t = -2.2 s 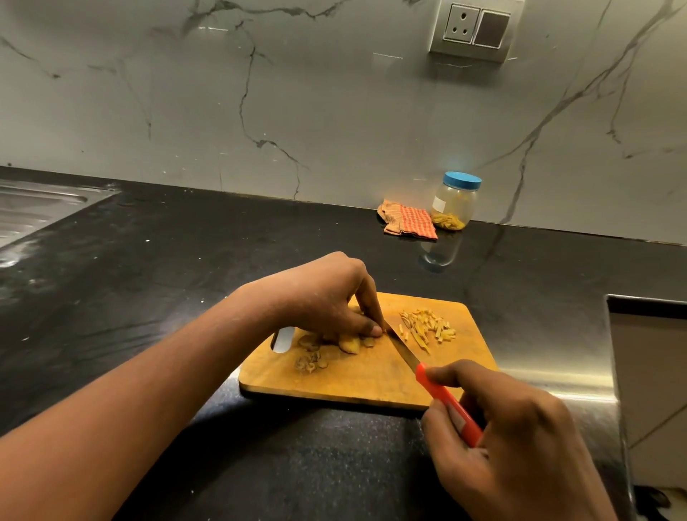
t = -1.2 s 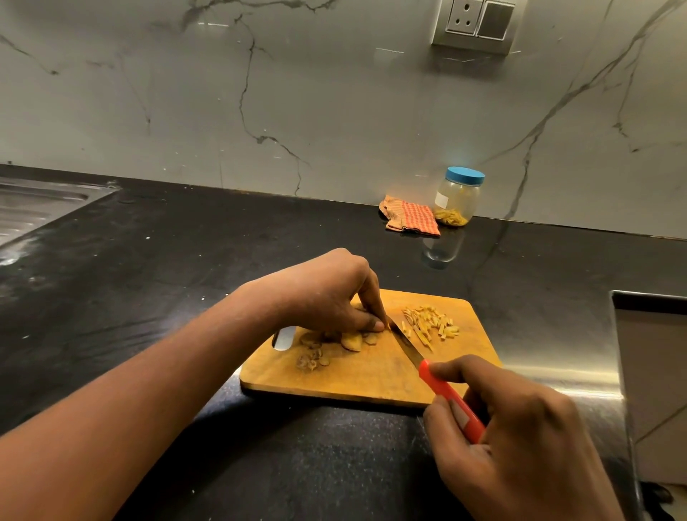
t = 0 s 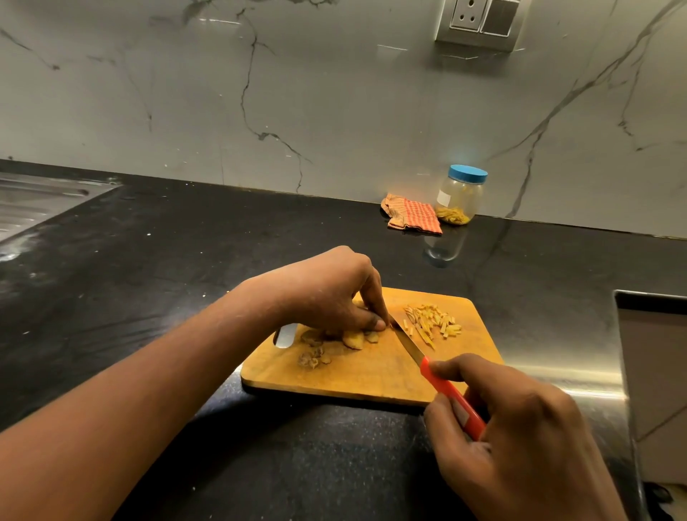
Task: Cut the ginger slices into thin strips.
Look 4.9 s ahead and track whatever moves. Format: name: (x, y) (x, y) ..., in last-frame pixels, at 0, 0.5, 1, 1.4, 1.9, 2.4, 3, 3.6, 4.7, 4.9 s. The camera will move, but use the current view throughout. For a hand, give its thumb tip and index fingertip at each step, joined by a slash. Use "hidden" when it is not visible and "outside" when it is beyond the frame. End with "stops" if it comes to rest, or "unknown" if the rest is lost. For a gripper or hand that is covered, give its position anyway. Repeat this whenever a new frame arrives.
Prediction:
red-handled knife: (430, 371) (432, 371) (425, 366) (443, 378) (453, 373) (433, 364) (446, 368) (444, 368) (413, 348) (432, 370)
round ginger slice: (353, 338) (353, 338) (353, 338) (353, 338) (353, 338) (361, 323) (389, 313) (381, 319) (387, 322) (388, 321)
left hand: (384, 319)/(392, 318) (385, 320)/(392, 318) (385, 321)/(392, 319) (383, 315)/(391, 315) (366, 302)/(375, 302) (367, 320)/(386, 315) (386, 303)/(400, 298) (380, 314)/(391, 310) (387, 319)/(393, 316) (387, 317)/(391, 313)
right hand: (420, 416)/(413, 383) (423, 414)/(414, 379) (419, 402)/(408, 372) (443, 433)/(427, 399) (452, 414)/(439, 386) (426, 406)/(422, 370) (440, 398)/(438, 369) (439, 404)/(431, 368) (401, 388)/(395, 355) (431, 418)/(418, 378)

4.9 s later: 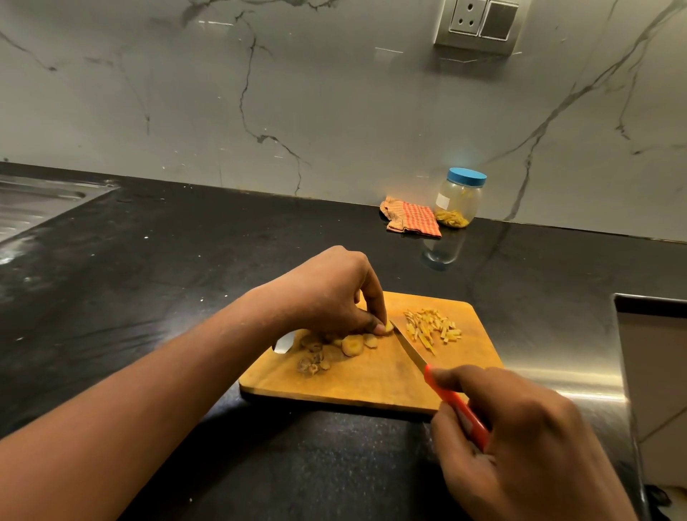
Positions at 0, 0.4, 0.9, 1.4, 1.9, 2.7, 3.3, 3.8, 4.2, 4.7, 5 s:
red-handled knife: (433, 377) (428, 369) (422, 365) (417, 360) (430, 368) (417, 362) (424, 367) (409, 354) (429, 369) (416, 364) (402, 350)
right hand: (432, 426)/(419, 385) (423, 412)/(414, 370) (419, 402)/(405, 365) (407, 393)/(397, 359) (432, 406)/(418, 368) (409, 400)/(399, 370) (423, 407)/(410, 373) (392, 373)/(384, 339) (428, 412)/(416, 378) (409, 404)/(402, 372) (386, 400)/(388, 371)

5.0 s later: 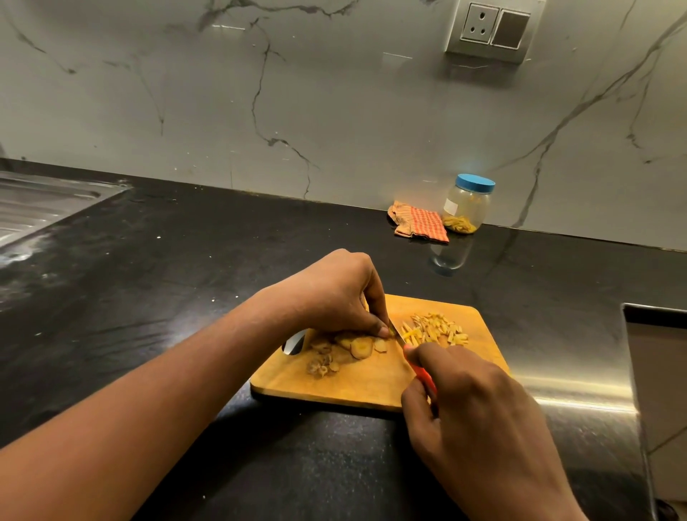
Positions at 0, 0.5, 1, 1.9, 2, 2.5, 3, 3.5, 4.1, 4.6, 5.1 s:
red-handled knife: (411, 354) (430, 366) (412, 358) (421, 371) (418, 367) (433, 383) (441, 371) (448, 394) (461, 379) (452, 381) (459, 379)
round ginger slice: (391, 333) (389, 331) (384, 330) (379, 329) (379, 329) (378, 328) (382, 330) (380, 330) (367, 324) (326, 346) hidden
left hand: (391, 326)/(391, 321) (388, 325)/(389, 320) (382, 326)/(389, 325) (373, 324)/(386, 327) (374, 325)/(386, 327) (373, 319)/(385, 323) (384, 324)/(391, 321) (382, 322)/(385, 323) (368, 316)/(379, 322) (325, 343)/(340, 342) (399, 337)/(401, 326)
right hand: (395, 404)/(397, 375) (427, 409)/(417, 379) (401, 398)/(396, 370) (414, 410)/(405, 380) (407, 409)/(405, 380) (434, 430)/(420, 395) (429, 421)/(417, 384) (440, 449)/(427, 413) (458, 413)/(452, 389) (448, 412)/(445, 390) (456, 415)/(452, 386)

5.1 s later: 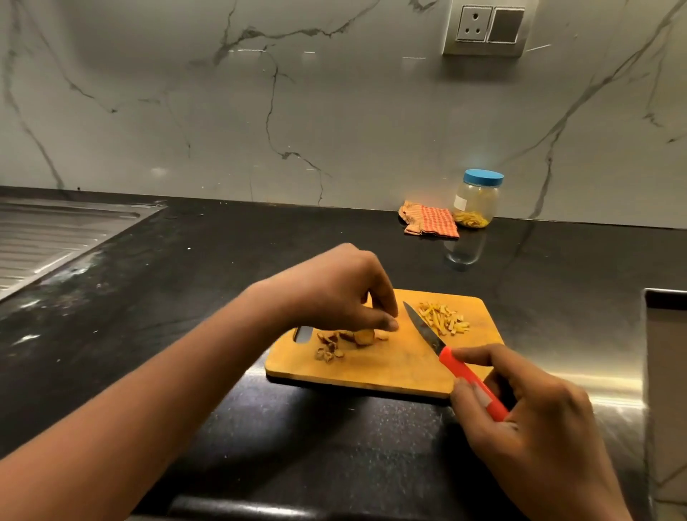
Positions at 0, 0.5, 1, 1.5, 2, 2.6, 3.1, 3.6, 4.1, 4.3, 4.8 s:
red-handled knife: (450, 359) (454, 361) (456, 362) (450, 364) (448, 366) (461, 359) (449, 359) (445, 360) (439, 361) (432, 354) (437, 365)
round ginger slice: (364, 336) (364, 336) (364, 336) (364, 336) (367, 340) (391, 314) (395, 322) stops
small ginger piece: (382, 335) (382, 335) (386, 335) (334, 337) hidden hidden hidden hidden hidden hidden hidden
left hand: (396, 324)/(400, 315) (402, 325)/(400, 323) (393, 332)/(400, 326) (334, 330)/(339, 322) (371, 349)/(379, 333) (401, 319)/(400, 303) (398, 325)/(404, 311) (404, 318)/(412, 312) (403, 319)/(407, 315) (401, 318)/(408, 315) (401, 319)/(401, 318)
right hand: (448, 392)/(442, 365) (452, 396)/(448, 372) (454, 395)/(449, 370) (448, 400)/(444, 373) (448, 395)/(440, 371) (460, 389)/(456, 367) (444, 397)/(436, 362) (437, 402)/(430, 364) (431, 405)/(422, 368) (429, 390)/(419, 363) (434, 404)/(425, 375)

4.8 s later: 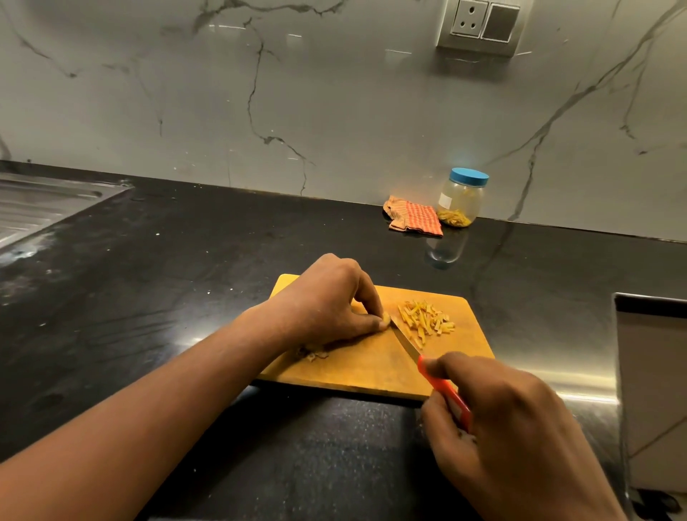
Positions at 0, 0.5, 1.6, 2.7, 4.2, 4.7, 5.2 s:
red-handled knife: (426, 367) (421, 359) (433, 369) (431, 364) (424, 360) (439, 376) (438, 356)
left hand: (387, 318)/(387, 317) (388, 320)/(393, 315) (387, 320)/(387, 315) (395, 319)/(392, 314) (395, 317)/(390, 311) (392, 316)/(392, 314) (392, 316)/(404, 313)
right hand: (422, 409)/(412, 378) (416, 401)/(409, 367) (431, 421)/(416, 386) (426, 405)/(415, 376) (422, 400)/(411, 368) (442, 429)/(426, 397) (440, 392)/(426, 365)

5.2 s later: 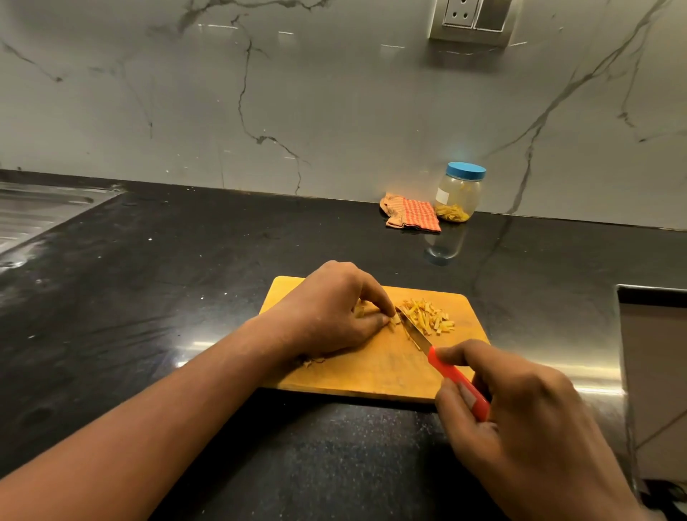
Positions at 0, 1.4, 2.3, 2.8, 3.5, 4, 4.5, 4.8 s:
red-handled knife: (437, 359) (419, 365) (419, 362) (420, 361) (415, 359) (412, 354) (417, 367) (434, 360)
thin ginger slice: hidden (341, 301) (366, 317) (376, 321) stops
left hand: (390, 317)/(401, 313) (361, 314)/(365, 300) (368, 316)/(374, 310) (380, 319)/(383, 311) (379, 319)/(380, 314) (379, 318)/(381, 311) (379, 318)/(376, 313) (380, 319)/(376, 315)
right hand: (440, 396)/(424, 368) (415, 409)/(404, 376) (414, 403)/(405, 370) (411, 403)/(405, 368) (408, 400)/(397, 364) (408, 397)/(398, 362) (418, 411)/(406, 377) (439, 396)/(423, 365)

